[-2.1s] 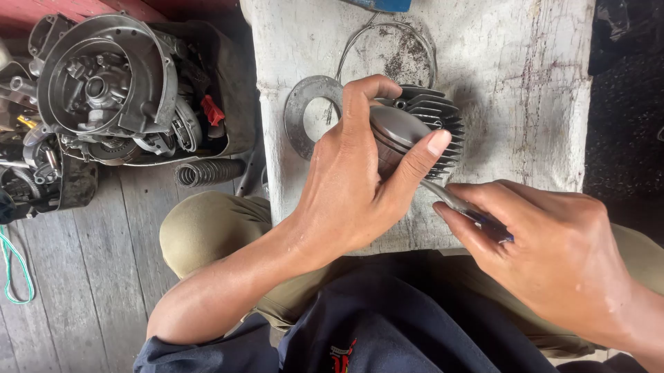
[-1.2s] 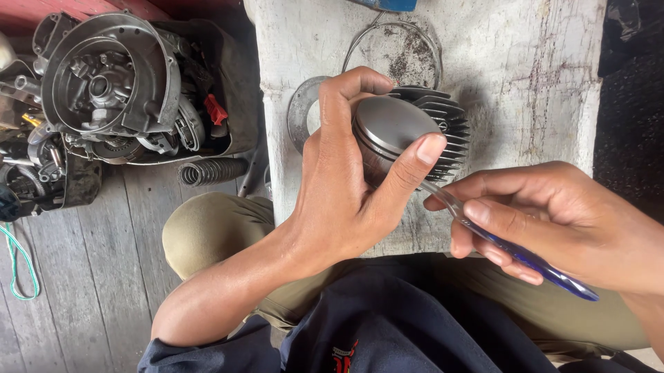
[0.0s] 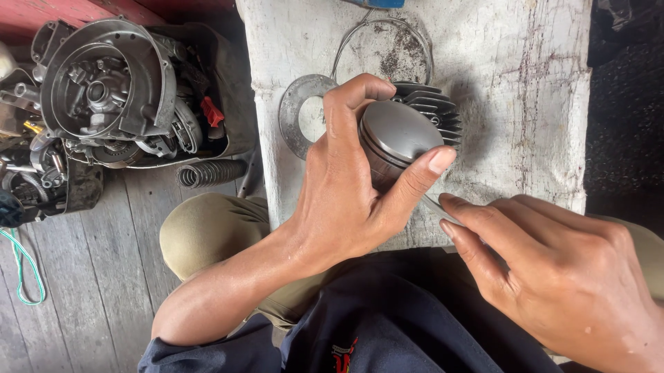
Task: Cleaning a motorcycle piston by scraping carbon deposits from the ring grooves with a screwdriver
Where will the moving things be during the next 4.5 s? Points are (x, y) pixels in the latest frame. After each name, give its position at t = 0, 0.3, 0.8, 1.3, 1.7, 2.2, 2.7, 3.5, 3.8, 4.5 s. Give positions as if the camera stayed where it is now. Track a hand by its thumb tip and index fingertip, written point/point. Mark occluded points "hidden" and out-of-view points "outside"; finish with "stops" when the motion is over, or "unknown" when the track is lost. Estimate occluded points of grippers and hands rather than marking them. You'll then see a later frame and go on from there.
silver motorcycle piston: (397, 142) (400, 144) (382, 155) (380, 143) (385, 141) (388, 143) (365, 133) (370, 145) (371, 142) (383, 147)
clear and blue toothbrush: (448, 216) (451, 221) (480, 257) (458, 228) (469, 226) (459, 227) (452, 218) (474, 208) (462, 211) (464, 208)
left hand: (443, 159)/(384, 92) (447, 172)/(379, 95) (422, 198)/(349, 111) (420, 173)/(347, 91) (427, 160)/(359, 91) (434, 164)/(361, 97) (411, 153)/(333, 81) (367, 93)/(353, 79) (371, 94)/(356, 79) (363, 81)/(373, 103)
right hand: (457, 221)/(454, 207) (465, 247)/(452, 209) (468, 223)/(429, 271) (441, 241)/(449, 229) (445, 210)/(463, 220) (457, 235)/(459, 226) (465, 222)/(440, 256) (478, 221)/(472, 205) (460, 227)/(459, 213) (471, 220)/(457, 204)

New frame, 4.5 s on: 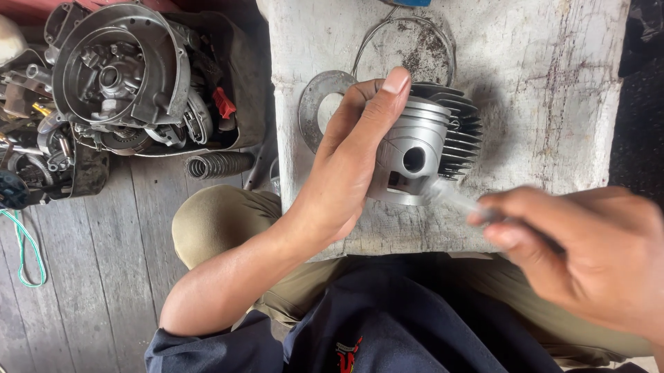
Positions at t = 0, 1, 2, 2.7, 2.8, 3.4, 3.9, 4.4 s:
silver motorcycle piston: (409, 148) (430, 136) (432, 137) (431, 141) (435, 145) (440, 149) (436, 156) (439, 157)
clear and blue toothbrush: (488, 214) (499, 195) (505, 178) (505, 186) (503, 184) (504, 181) (489, 197) (489, 198)
left hand: (396, 80)/(401, 102) (396, 72)/(450, 109) (411, 85)/(461, 120) (443, 99)/(450, 118) (442, 101)/(448, 120) (440, 105)/(452, 113) (463, 133)/(434, 122) (463, 139)/(442, 119)
right hand: (495, 228)/(480, 210) (500, 200)/(489, 181) (505, 185)/(516, 180) (509, 196)/(525, 212) (504, 194)/(524, 210) (504, 197)/(526, 212) (484, 204)/(514, 218) (488, 212)/(523, 232)

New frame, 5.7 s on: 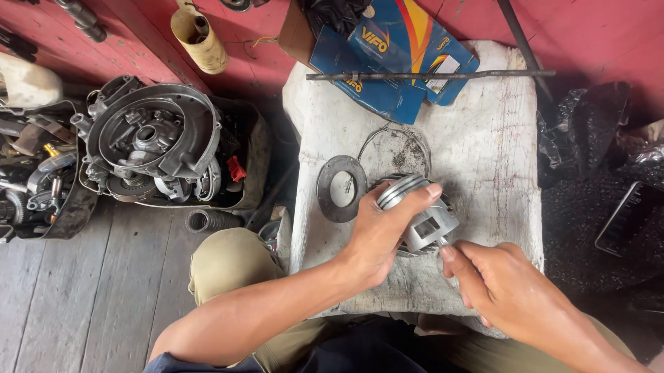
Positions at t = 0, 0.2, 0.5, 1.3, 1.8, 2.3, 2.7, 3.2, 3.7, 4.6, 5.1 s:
silver motorcycle piston: (419, 214) (412, 210) (416, 215) (412, 213) (420, 219) (404, 200) (420, 226) (410, 218) (407, 212) (407, 210) (414, 219)
clear and blue toothbrush: (443, 243) (439, 247) (439, 247) (436, 241) (441, 252) (445, 263) (441, 276) (437, 291) (432, 285) (451, 267) (437, 287)
left hand: (434, 186)/(424, 192) (424, 177)/(421, 191) (431, 186)/(427, 189) (425, 187)/(417, 191) (430, 190)/(422, 199) (407, 166)/(414, 190) (434, 201)/(428, 202) (421, 191)/(421, 193) (414, 182)/(425, 203) (416, 180)/(420, 204) (429, 195)/(425, 195)
right hand: (446, 255)/(449, 285) (445, 259)/(451, 294) (442, 257)/(449, 279) (436, 250)/(442, 279) (434, 256)/(439, 288) (455, 281)/(464, 316) (437, 286)/(449, 289) (443, 311)/(457, 313) (438, 304)/(455, 297) (454, 276)/(476, 287) (441, 302)/(462, 304)

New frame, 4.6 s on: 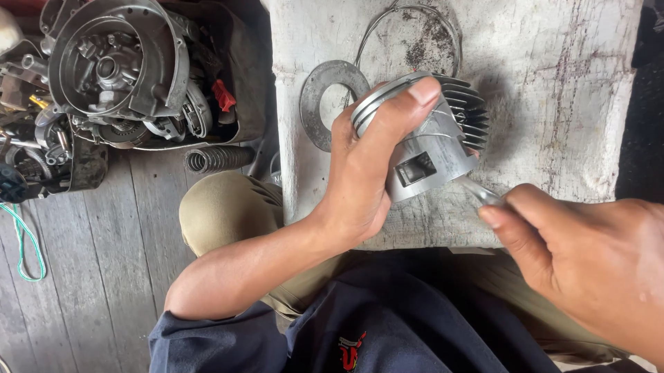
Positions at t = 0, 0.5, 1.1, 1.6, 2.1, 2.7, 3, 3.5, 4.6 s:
silver motorcycle piston: (418, 140) (429, 154) (392, 136) (422, 157) (411, 159) (427, 185) (426, 177) (403, 148) (442, 175)
clear and blue toothbrush: (489, 198) (468, 225) (478, 223) (462, 225) (479, 230) (459, 254) (465, 253) (484, 251) hidden
left hand: (434, 86)/(442, 125) (454, 114)/(451, 109) (399, 92)/(411, 76) (443, 117)/(438, 112) (419, 125)/(434, 94) (441, 171)/(459, 115) (435, 156)/(451, 104) (414, 115)/(405, 82) (456, 137)/(457, 123)
right hand: (492, 211)/(523, 222) (471, 245)/(501, 244) (488, 239)/(516, 243) (461, 242)/(500, 242) (490, 248)/(518, 256) (473, 270)/(503, 307) (479, 265)/(516, 333) (493, 258)/(540, 328) (479, 223)/(477, 184)

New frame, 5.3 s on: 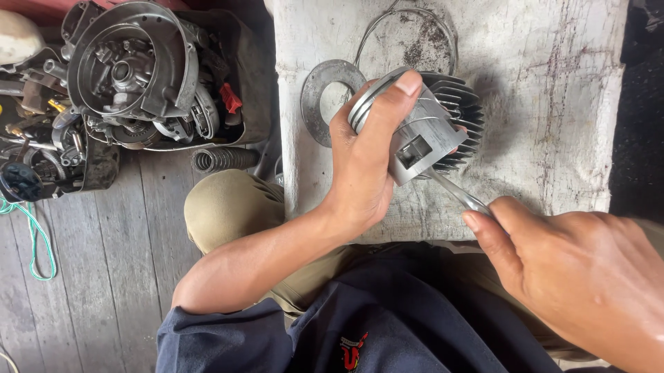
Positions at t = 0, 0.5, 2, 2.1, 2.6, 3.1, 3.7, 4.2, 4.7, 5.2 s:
silver motorcycle piston: (409, 127) (433, 130) (409, 87) (420, 107) (409, 125) (412, 126) (415, 120) (414, 119) (421, 126) (427, 107)
clear and blue toothbrush: (473, 205) (530, 208) (465, 162) (451, 152) (495, 214) (467, 172) (451, 154) (469, 175) (463, 166) (458, 156)
left hand: (414, 80)/(422, 103) (444, 53)/(441, 95) (419, 30)/(419, 84) (431, 70)/(437, 63) (399, 75)/(427, 92) (413, 74)/(428, 111) (412, 64)/(427, 100) (418, 60)/(435, 105) (431, 81)/(439, 86) (419, 91)/(435, 73)
right hand: (475, 219)/(522, 237) (551, 242)/(546, 188) (506, 223)/(478, 172) (491, 215)/(460, 162) (517, 246)/(451, 155) (535, 230)/(482, 179) (505, 223)/(459, 159) (530, 235)/(489, 182) (498, 215)/(452, 166) (511, 224)/(465, 160)

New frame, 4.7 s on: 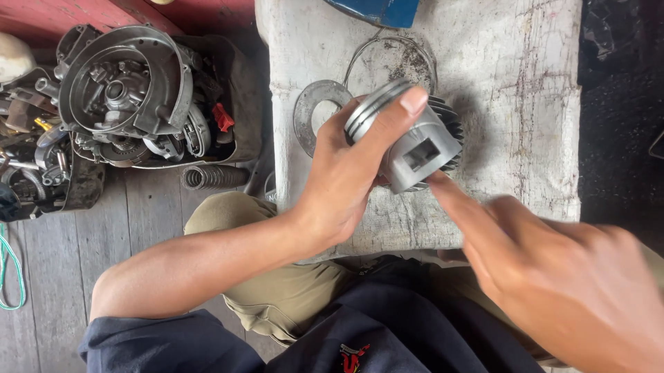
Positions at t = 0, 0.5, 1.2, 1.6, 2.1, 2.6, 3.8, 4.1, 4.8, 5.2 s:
silver motorcycle piston: (407, 138) (411, 121) (402, 119) (414, 136) (416, 147) (408, 124) (418, 143) (408, 131) (405, 136) (401, 139)
clear and blue toothbrush: (445, 175) (440, 167) (441, 166) (444, 166) (447, 166) (450, 167) (479, 195) (487, 202) (474, 204) (463, 202)
left hand: (413, 97)/(421, 103) (404, 105)/(417, 93) (395, 75)/(412, 103) (415, 89)/(427, 128) (418, 104)/(433, 141) (405, 78)/(416, 111) (417, 106)/(433, 120) (398, 84)/(415, 117) (402, 84)/(424, 120) (389, 75)/(417, 125)
right hand: (479, 220)/(436, 176) (491, 228)/(447, 170) (499, 230)/(457, 176) (488, 226)/(444, 171) (479, 230)/(441, 176) (508, 234)/(468, 177) (488, 235)/(452, 186) (506, 237)/(468, 178) (495, 243)/(463, 189) (481, 241)/(446, 182)

